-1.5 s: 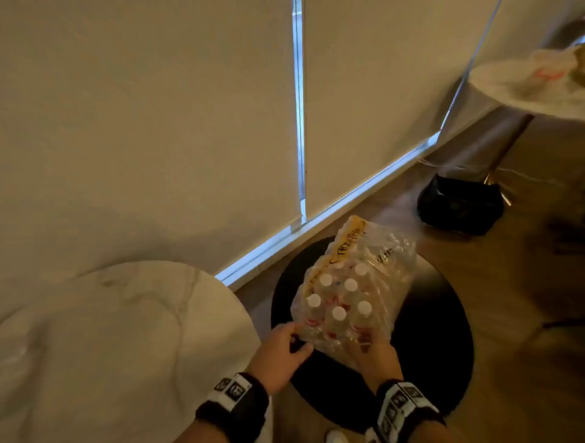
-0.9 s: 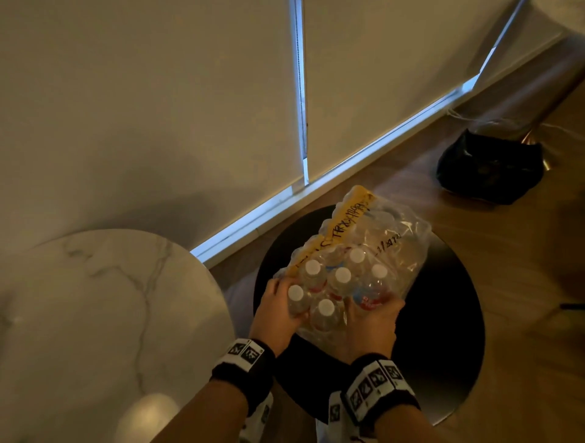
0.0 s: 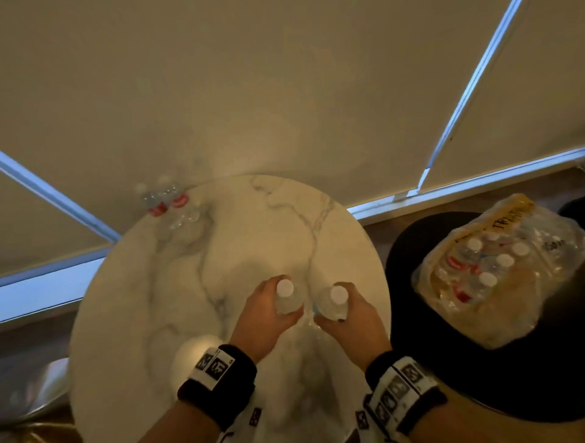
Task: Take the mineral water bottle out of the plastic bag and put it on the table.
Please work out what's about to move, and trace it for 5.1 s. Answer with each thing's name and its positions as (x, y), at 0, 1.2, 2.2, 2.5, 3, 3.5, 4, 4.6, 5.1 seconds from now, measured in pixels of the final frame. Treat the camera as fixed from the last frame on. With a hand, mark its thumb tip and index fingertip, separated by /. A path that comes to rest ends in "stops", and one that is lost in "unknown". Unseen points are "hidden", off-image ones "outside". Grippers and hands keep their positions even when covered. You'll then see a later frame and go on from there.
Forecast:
small water bottle: (287, 298) (230, 304) stops
small water bottle: (333, 302) (254, 297) stops
small water bottle: (463, 257) (463, 257) (350, 309) (237, 348) (232, 333) stops
small water bottle: (475, 288) (476, 290) (408, 312) (286, 338) (260, 325) stops
small water bottle: hidden (498, 243) hidden hidden hidden hidden (492, 247) (392, 326) (223, 370)
small water bottle: (495, 267) (495, 267) (495, 267) (495, 267) (495, 267) (494, 270) (510, 282) (431, 341) (266, 360)
left hand: (307, 307)/(292, 279) (459, 284)/(452, 274) (380, 318)/(360, 297) (258, 354)/(243, 339) (261, 385)/(241, 376) (466, 288)/(463, 282) (520, 254)/(508, 244) (419, 341)/(397, 311) (245, 379)/(229, 358)
right hand: (316, 317)/(330, 294) (458, 288)/(483, 288) (395, 327)/(404, 302) (272, 357)/(284, 328) (298, 352)/(312, 325) (473, 269)/(499, 269) (498, 281)/(518, 267) (415, 353)/(424, 330) (247, 381)/(264, 352)

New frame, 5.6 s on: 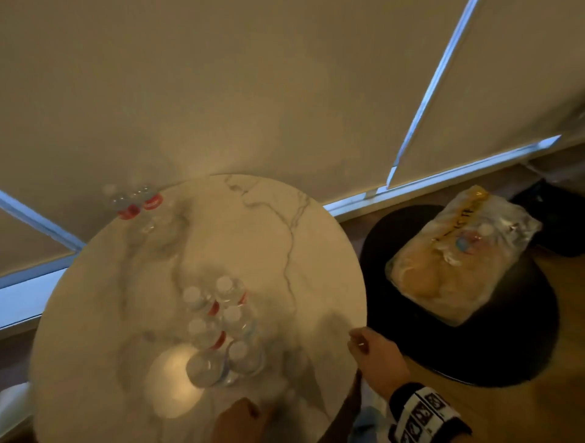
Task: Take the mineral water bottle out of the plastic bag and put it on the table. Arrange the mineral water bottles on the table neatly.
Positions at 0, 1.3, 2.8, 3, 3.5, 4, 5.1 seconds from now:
small water bottle: (200, 302) (200, 302) (200, 302) (196, 300) (186, 296) (163, 220) (163, 193)
small water bottle: (230, 293) hidden hidden hidden (230, 278) (200, 213) (188, 192)
small water bottle: hidden (474, 243) hidden hidden hidden hidden (289, 284)
small water bottle: (473, 239) (509, 267) (289, 311) stops
left hand: (278, 399)/(262, 411) (483, 251)/(469, 243) (203, 313)/(200, 299) (174, 298)/(175, 280) (189, 296)/(186, 280) (159, 209)/(157, 200) (153, 192)/(145, 187)
right hand: (347, 343)/(348, 336) (500, 277)/(506, 251) (252, 297)/(259, 281) (201, 283)/(216, 272) (204, 267)/(217, 258) (175, 194)/(183, 190) (163, 183)/(185, 176)

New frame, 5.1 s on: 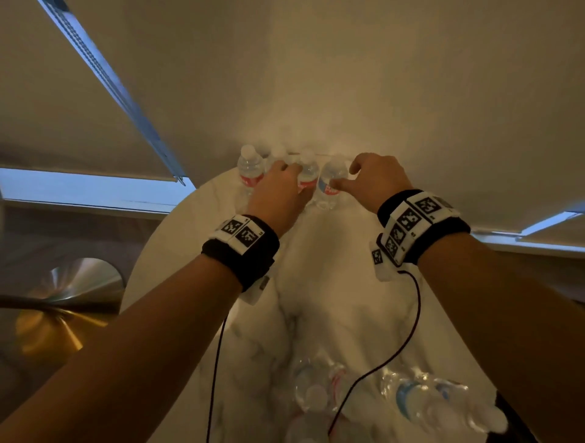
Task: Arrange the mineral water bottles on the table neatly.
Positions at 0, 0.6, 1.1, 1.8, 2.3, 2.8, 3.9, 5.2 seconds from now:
small water bottle: hidden (314, 378) (295, 309) (256, 199) (255, 198) (254, 198) (252, 191) (252, 191)
small water bottle: hidden (351, 408) (332, 316) (279, 198) (277, 199) (276, 197) (287, 202) (287, 202)
small water bottle: (313, 385) (313, 385) (313, 385) (313, 385) (313, 385) (313, 385) (313, 258) (310, 201)
small water bottle: (352, 395) (352, 395) (352, 395) (352, 395) (352, 395) (352, 395) (342, 269) (335, 202)
left hand: (313, 185)/(301, 171) (338, 428)/(335, 392) (302, 327)/(301, 306) (256, 179)/(251, 170) (255, 180)/(249, 169) (254, 195)/(234, 167) (321, 255)/(321, 238) (317, 188)/(322, 175)
right hand: (330, 180)/(353, 175) (340, 415)/(348, 388) (329, 312)/(334, 296) (276, 183)/(277, 172) (276, 187)/(267, 175) (289, 208)/(287, 177) (348, 269)/(348, 255) (340, 193)/(332, 179)

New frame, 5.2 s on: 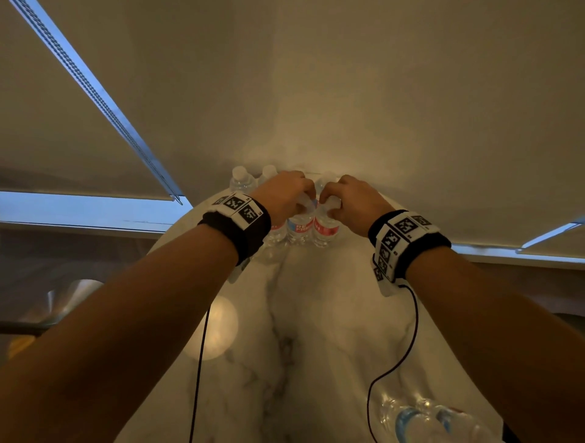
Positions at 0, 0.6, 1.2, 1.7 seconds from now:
small water bottle: (326, 223) (345, 224) stops
small water bottle: (460, 424) (430, 387) (405, 356) (354, 197)
small water bottle: (414, 426) (414, 426) (447, 372) (374, 201)
left hand: (307, 209)/(311, 197) (392, 369)/(391, 356) (426, 379)/(431, 354) (361, 207)/(370, 203)
right hand: (329, 214)/(321, 200) (418, 384)/(416, 366) (465, 390)/(468, 371) (377, 192)/(382, 180)

